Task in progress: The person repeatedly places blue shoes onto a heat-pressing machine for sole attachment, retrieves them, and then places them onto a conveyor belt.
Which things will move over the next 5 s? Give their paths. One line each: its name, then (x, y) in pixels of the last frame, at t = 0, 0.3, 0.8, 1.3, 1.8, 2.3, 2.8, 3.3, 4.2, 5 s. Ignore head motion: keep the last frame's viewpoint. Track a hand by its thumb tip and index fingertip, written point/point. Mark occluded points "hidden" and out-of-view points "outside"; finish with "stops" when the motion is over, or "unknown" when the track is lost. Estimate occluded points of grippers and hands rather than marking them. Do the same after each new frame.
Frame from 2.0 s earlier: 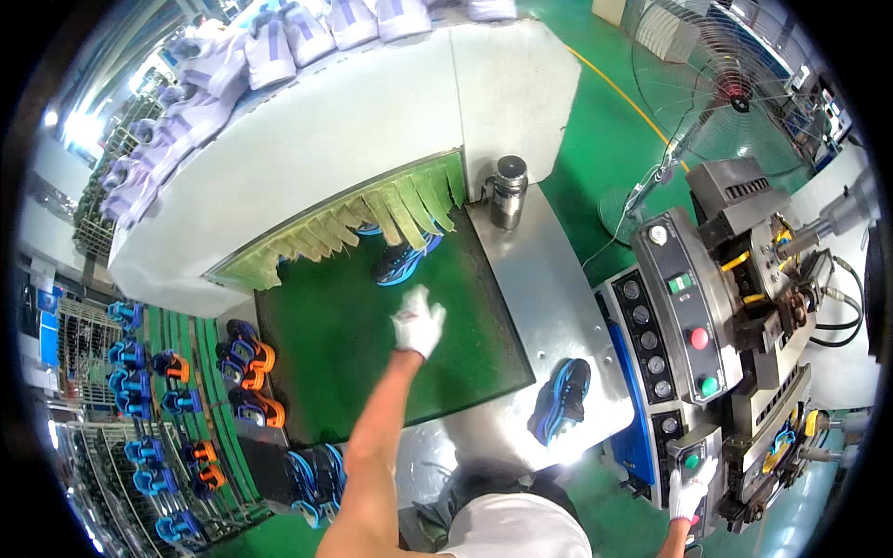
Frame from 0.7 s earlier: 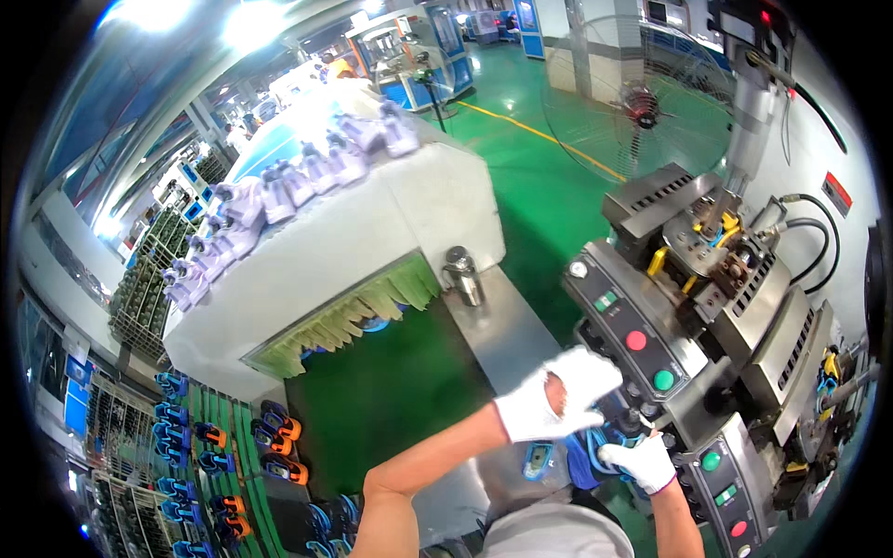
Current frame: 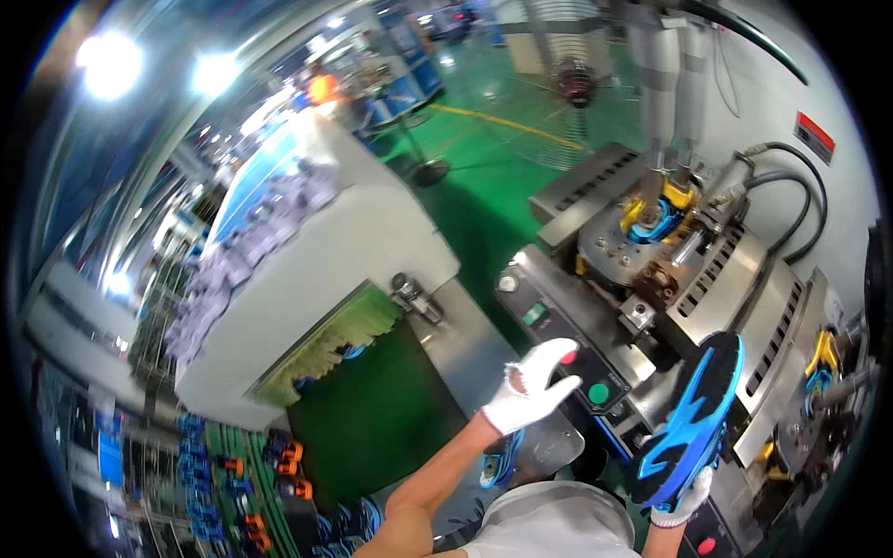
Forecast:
black and blue sneaker: (502, 458) (502, 458) (502, 458) (502, 458) (502, 458) (502, 458) (502, 458) (502, 458) outside hidden
black and blue sneaker: (688, 421) (683, 414) (674, 420) (675, 456) (672, 341) (661, 256) (645, 245) (653, 217) stops
black and blue sneaker: (659, 216) (659, 216) (659, 216) (658, 228) (596, 248) (440, 426) (458, 451) (466, 444) outside hidden
left hand: (574, 382)/(573, 348) (553, 389)/(548, 358) (586, 320)/(591, 282) (646, 256)/(642, 218) (576, 273)/(555, 227) (450, 450)/(425, 436) (482, 474)/(459, 465) (485, 464)/(468, 448) outside/(584, 534) unknown
right hand: (706, 473)/(691, 419) (704, 462)/(688, 423) (675, 479)/(675, 450) (660, 492)/(684, 458) (670, 374)/(674, 361) (660, 239)/(668, 243) (635, 224)/(649, 209) (541, 435)/(570, 400) outside unknown

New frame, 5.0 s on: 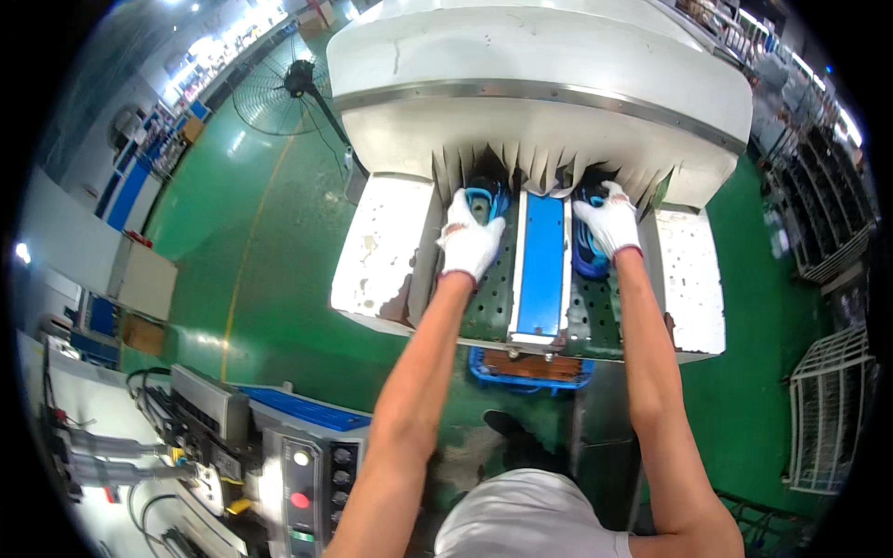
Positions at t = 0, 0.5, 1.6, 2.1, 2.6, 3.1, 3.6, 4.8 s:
black and blue sneaker: (592, 234) (565, 240) (565, 240) hidden hidden hidden hidden hidden
black and blue sneaker: (484, 205) (488, 212) (500, 189) hidden hidden hidden hidden hidden
black and blue sneaker: outside outside outside outside outside outside outside (280, 468)
left hand: (500, 220)/(462, 191) (436, 474)/(407, 459) (440, 490)/(419, 481) (425, 553)/(415, 551) outside outside outside (216, 454)/(217, 454)
right hand: (580, 200)/(606, 185) (489, 181)/(488, 163) (499, 149)/(489, 149) (413, 483)/(400, 476) (410, 507)/(398, 495) (396, 545)/(387, 534) outside (319, 470)/(314, 453)

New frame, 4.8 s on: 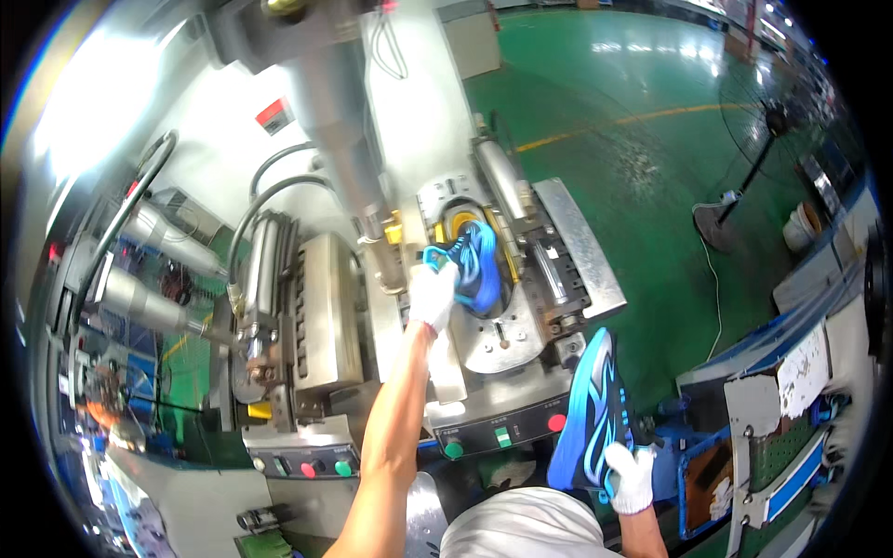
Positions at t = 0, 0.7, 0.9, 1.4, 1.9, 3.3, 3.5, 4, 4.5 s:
black and blue sneaker: (254, 329) (254, 329) (254, 329) (254, 329) (254, 329) (282, 339) (255, 343) (319, 542) outside
black and blue sneaker: (467, 265) (388, 548) (385, 521) (392, 529) stops
black and blue sneaker: (592, 416) (482, 245) (508, 232) (487, 245) (487, 245) (487, 245) (487, 245) (487, 245) hidden
black and blue sneaker: outside outside outside outside outside (395, 425) (371, 418) (296, 332) (310, 315)
left hand: (453, 267)/(443, 263) (393, 557)/(377, 556) (416, 519)/(399, 527) outside outside (291, 335)/(271, 324) (258, 346)/(237, 334) (344, 553)/(319, 551) (420, 556)/outside
right hand: (609, 450)/(612, 427) (472, 252)/(490, 250) (488, 236)/(495, 227) (477, 432)/(440, 405) (588, 475)/(590, 445) (448, 457)/(449, 419) (426, 449)/(426, 418) (292, 329)/(295, 325) (307, 322)/(312, 311)

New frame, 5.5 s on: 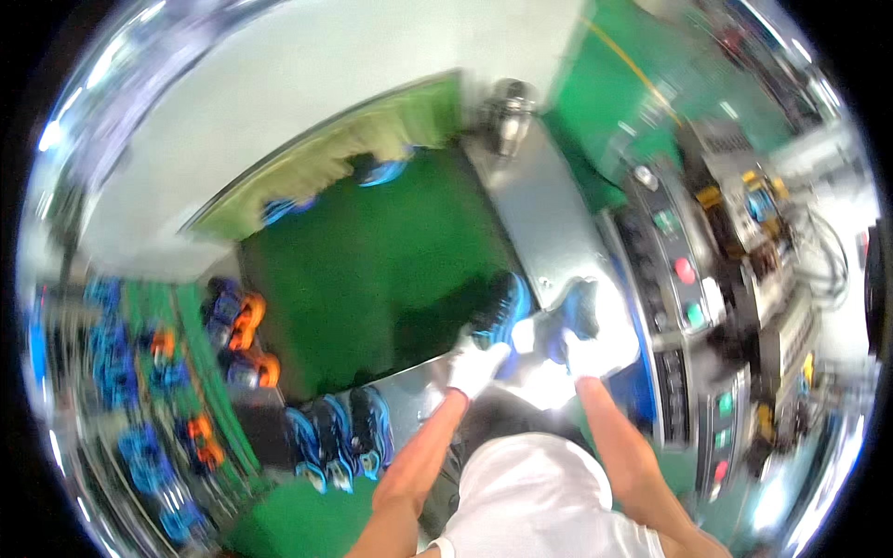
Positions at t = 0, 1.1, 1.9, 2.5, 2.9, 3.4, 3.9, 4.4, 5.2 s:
black and blue sneaker: (500, 318) outside hidden hidden hidden hidden outside stops
black and blue sneaker: (573, 321) outside hidden hidden hidden hidden outside stops
black and blue sneaker: (793, 409) (793, 409) (793, 409) (793, 409) (793, 409) (793, 409) (793, 409) (777, 411) (764, 416)
black and blue sneaker: (286, 208) (286, 208) (286, 208) (286, 208) (306, 205) (526, 329) (715, 496) (715, 528) (776, 441)
left hand: (505, 349)/(481, 335) outside (584, 337)/(574, 325) (334, 252)/(299, 237) (287, 200)/(276, 208) (541, 346)/(536, 341) (778, 427)/(801, 407) (774, 406)/(779, 382) (751, 402)/(753, 379)
right hand: (569, 337)/(578, 345) outside (631, 487)/(646, 477) (611, 438)/(622, 425) (616, 401)/(631, 386) (528, 383)/(536, 350) (696, 517)/(709, 489) (694, 542)/(699, 524) (778, 442)/(773, 442)

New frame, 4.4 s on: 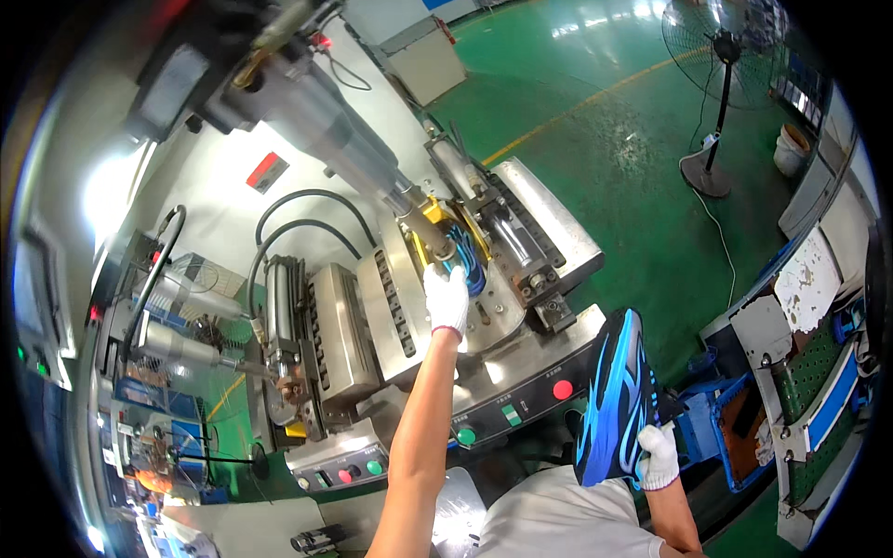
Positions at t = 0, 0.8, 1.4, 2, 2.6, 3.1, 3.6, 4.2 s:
black and blue sneaker: (462, 257) (421, 385) (427, 533) (433, 529) stops
black and blue sneaker: (272, 368) (272, 368) (272, 368) (272, 368) (272, 368) (272, 368) (272, 368) (294, 368)
black and blue sneaker: (617, 400) (462, 300) (473, 241) (433, 245) stops
black and blue sneaker: outside outside outside outside outside outside (396, 463) (380, 428)
left hand: (458, 268)/(432, 264) (419, 419)/(406, 400) (458, 532)/(433, 541) outside outside outside (301, 462)/(282, 448) (310, 384)/(292, 368)
right hand: (639, 434)/(632, 386) (476, 281)/(485, 280) (464, 244)/(469, 238) (522, 417)/(482, 386) (497, 529)/(489, 499) outside (431, 487)/(410, 451) (407, 459)/(397, 418)

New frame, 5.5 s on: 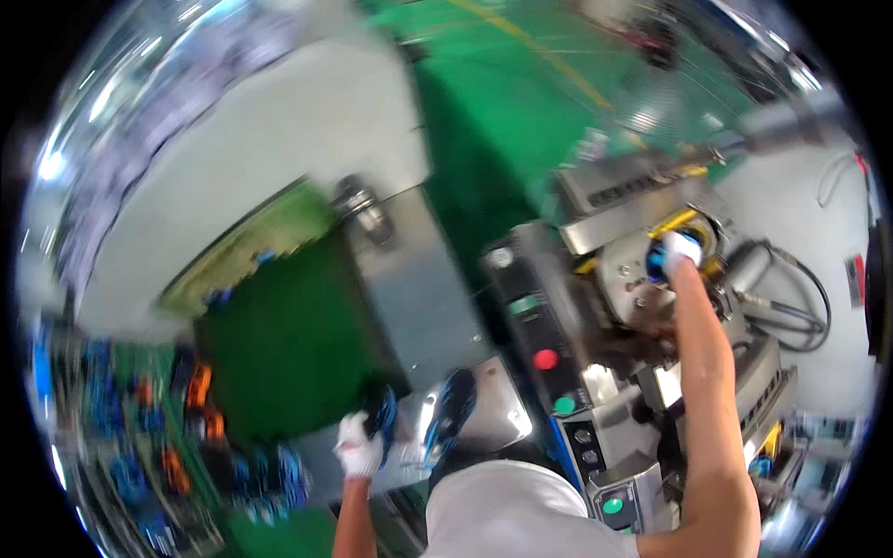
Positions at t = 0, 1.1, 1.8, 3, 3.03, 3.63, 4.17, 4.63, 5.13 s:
black and blue sneaker: (451, 414) (451, 406) outside outside stops
black and blue sneaker: (374, 423) (382, 390) outside hidden hidden hidden hidden outside outside
black and blue sneaker: (670, 257) (704, 245) (704, 245) (704, 245) (704, 245) (704, 245) (704, 245) (704, 245) hidden
black and blue sneaker: (218, 297) (218, 297) (218, 297) (218, 297) (218, 297) (230, 280) (240, 314) (423, 456) outside
left hand: (375, 433)/(365, 416) (392, 412)/(374, 390) outside (416, 380)/(409, 371) (387, 367)/(380, 357) (239, 290)/(221, 278) (239, 318)/(237, 316) (430, 445)/(431, 436) (703, 509)/(722, 486)
right hand: (661, 235)/(659, 241) (453, 413)/(482, 412) outside outside/(526, 554) (508, 555)/(523, 548) (527, 538)/(539, 533) (481, 483)/(497, 468) (437, 459)/(444, 445) outside

